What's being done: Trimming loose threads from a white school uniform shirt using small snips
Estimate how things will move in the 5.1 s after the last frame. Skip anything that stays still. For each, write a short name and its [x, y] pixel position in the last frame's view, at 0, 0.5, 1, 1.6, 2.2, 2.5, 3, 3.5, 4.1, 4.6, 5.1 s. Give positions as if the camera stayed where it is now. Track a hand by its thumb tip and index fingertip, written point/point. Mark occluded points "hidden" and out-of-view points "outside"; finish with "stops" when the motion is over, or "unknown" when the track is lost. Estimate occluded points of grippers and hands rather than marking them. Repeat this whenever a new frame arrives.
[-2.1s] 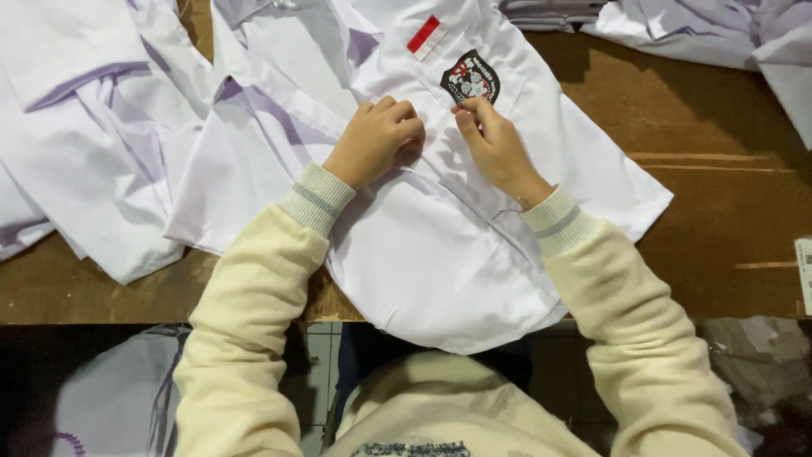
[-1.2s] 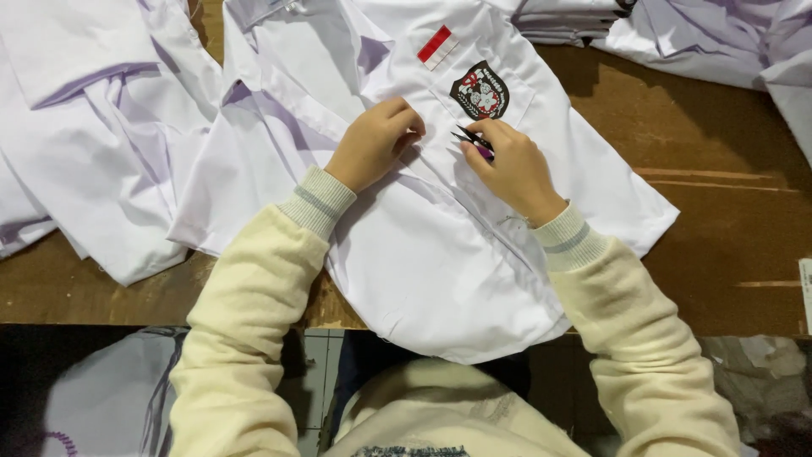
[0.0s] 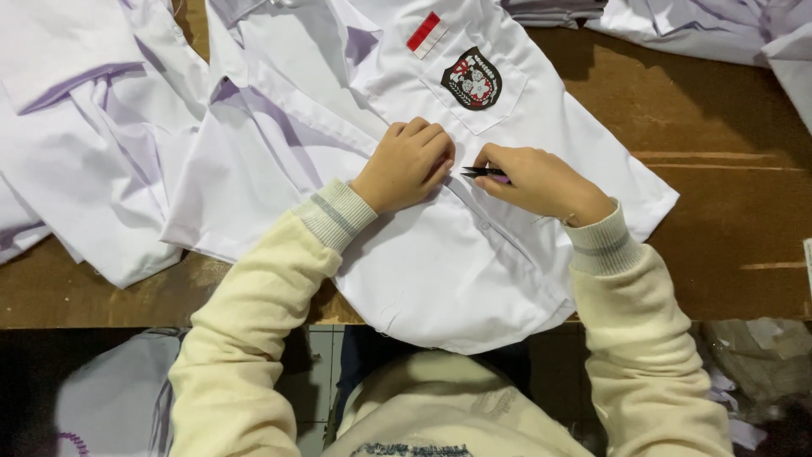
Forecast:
black and purple thread snips: [487, 173] [482, 173] [481, 174] [489, 163] [435, 138] [428, 138] [428, 139] [428, 139] [433, 137] [442, 118] [443, 121]
left hand: [453, 163]/[445, 158] [451, 162]/[445, 157] [451, 161]/[444, 156] [426, 117]/[423, 117] [401, 93]/[402, 96] [402, 93]/[403, 96] [404, 94]/[405, 98] [403, 95]/[404, 99] [402, 93]/[403, 98] [374, 62]/[373, 62] outside
right hand: [481, 181]/[479, 172] [478, 182]/[477, 172] [481, 183]/[478, 174] [481, 173]/[481, 160] [428, 146]/[440, 139] [423, 148]/[436, 140] [423, 148]/[437, 142] [424, 148]/[438, 144] [426, 146]/[437, 136] [448, 120]/[445, 126] [448, 124]/[449, 131]

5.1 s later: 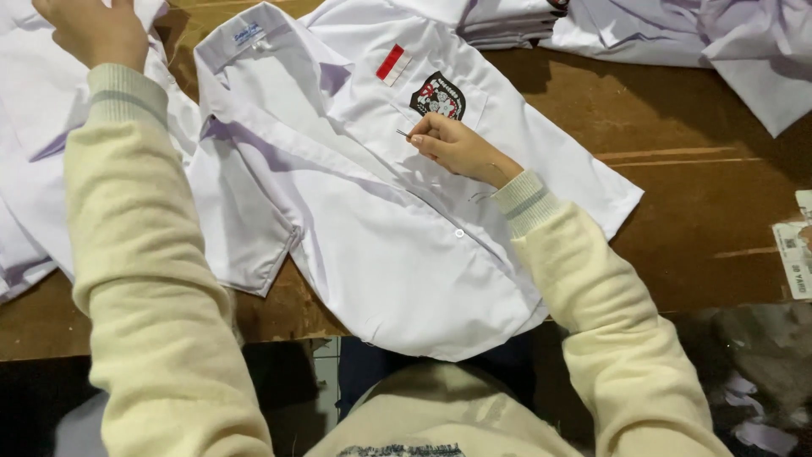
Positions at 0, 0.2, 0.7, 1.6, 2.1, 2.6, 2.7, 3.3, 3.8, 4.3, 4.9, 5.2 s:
black and purple thread snips: [410, 136] [409, 134] [462, 89] [471, 174] [475, 201] [503, 167] [498, 148] [478, 150] [504, 196] [507, 212] [501, 214] [500, 214]
left hand: outside outside/[126, 9] [241, 21]/outside [412, 163]/[425, 129] [412, 164]/[416, 118] [433, 169]/[435, 161] [447, 191]/[445, 185] [438, 202]/[435, 191] [447, 205]/[443, 198] [451, 217]/[461, 207] [462, 216]/[463, 209] [465, 215]/[462, 208]
right hand: [414, 138]/[417, 144] [412, 138]/[416, 144] [459, 92]/[460, 93] [458, 201]/[460, 168] [481, 244]/[483, 205] [489, 192]/[500, 164] [484, 164]/[495, 139] [467, 164]/[470, 144] [498, 208]/[492, 190] [501, 228]/[493, 211] [492, 231]/[486, 215] [490, 228]/[489, 216]

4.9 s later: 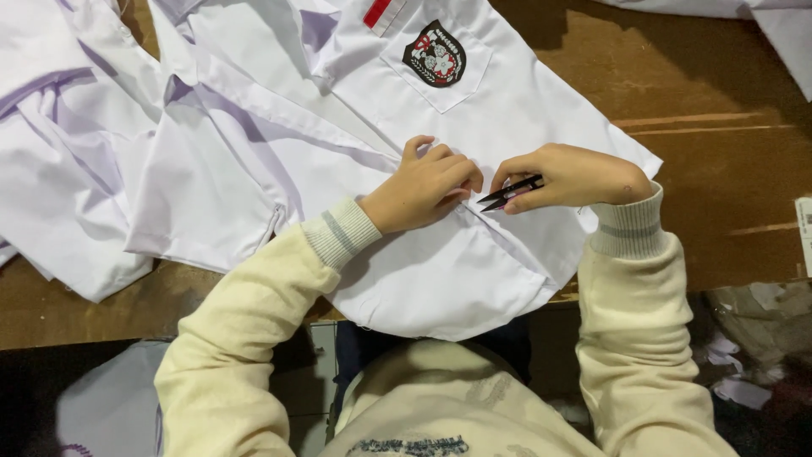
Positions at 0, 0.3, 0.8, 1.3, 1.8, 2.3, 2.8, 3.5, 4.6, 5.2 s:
black and purple thread snips: [511, 193] [510, 193] [511, 193] [510, 192] [511, 192] [514, 158] [466, 155] [452, 164] [451, 166] [458, 160]
left hand: [467, 194]/[469, 186] [471, 193]/[468, 186] [469, 194]/[469, 186] [468, 194]/[469, 186] [466, 194]/[470, 186] [446, 147]/[446, 134] [430, 120]/[421, 109] [434, 125]/[425, 115] stops
right hand: [502, 213]/[494, 193] [500, 210]/[498, 195] [498, 214]/[497, 200] [500, 211]/[499, 201] [498, 210]/[497, 199] [504, 179]/[498, 158] [454, 168]/[453, 145] [444, 177]/[444, 156] [444, 181]/[446, 158] [451, 175]/[452, 153]

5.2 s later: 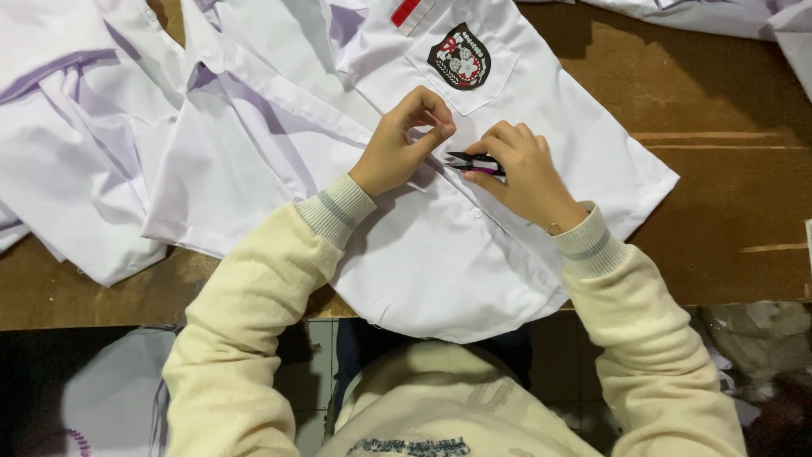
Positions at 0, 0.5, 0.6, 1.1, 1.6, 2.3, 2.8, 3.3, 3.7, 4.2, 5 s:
black and purple thread snips: [476, 163] [471, 164] [471, 164] [472, 165] [473, 167] [474, 165] [496, 142] [499, 147] [501, 144] [538, 94] [605, 109]
left hand: [455, 127]/[449, 118] [456, 128]/[450, 119] [456, 129]/[450, 119] [456, 128]/[451, 119] [457, 129]/[451, 120] [456, 125]/[448, 118] outside unknown
right hand: [467, 177]/[470, 156] [460, 177]/[463, 155] [461, 176]/[464, 155] [461, 176]/[464, 159] [460, 175]/[464, 161] [463, 175]/[463, 158] [483, 152]/[484, 132] [484, 155]/[486, 135] [484, 154]/[486, 132] [537, 107]/[539, 93] [579, 120]/[594, 111]

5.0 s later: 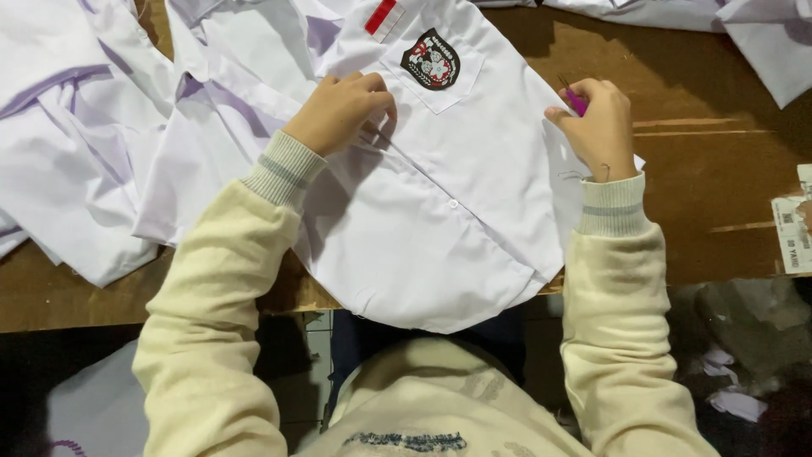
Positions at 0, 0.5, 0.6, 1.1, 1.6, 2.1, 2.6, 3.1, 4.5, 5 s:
black and purple thread snips: [574, 99] [573, 96] [571, 95] [524, 117] [482, 143] [484, 150] [496, 151] [509, 133] stops
left hand: [368, 122]/[387, 122] [336, 72]/[346, 77] [337, 63]/[337, 68] [406, 127]/[403, 119] [463, 205]/[443, 142] [448, 185]/[446, 149] [435, 170]/[433, 169] [461, 176]/[455, 172] unknown
right hand: [550, 111]/[564, 101] [555, 100]/[568, 96] [554, 98]/[565, 96] [504, 110]/[513, 103] [469, 168]/[473, 137] [476, 197]/[472, 135] [487, 168]/[479, 144] [496, 147]/[495, 129] [499, 139]/[501, 137] [496, 141]/[500, 140]

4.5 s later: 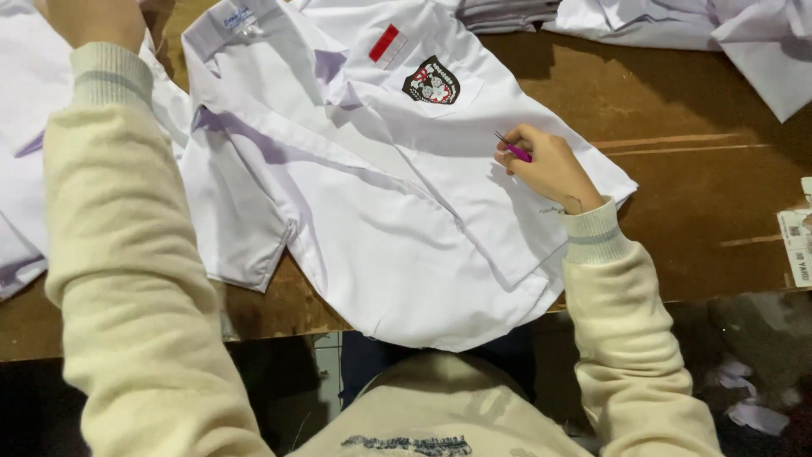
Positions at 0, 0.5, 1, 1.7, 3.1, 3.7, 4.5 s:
black and purple thread snips: [515, 149] [513, 150] [514, 150] [512, 155] [488, 201] [473, 204] [474, 204]
right hand: [501, 156]/[504, 153] [499, 158]/[503, 157] [503, 162]/[500, 150] [500, 164]/[501, 153] [477, 214]/[476, 198] [465, 218]/[471, 201] [470, 215]/[472, 206]

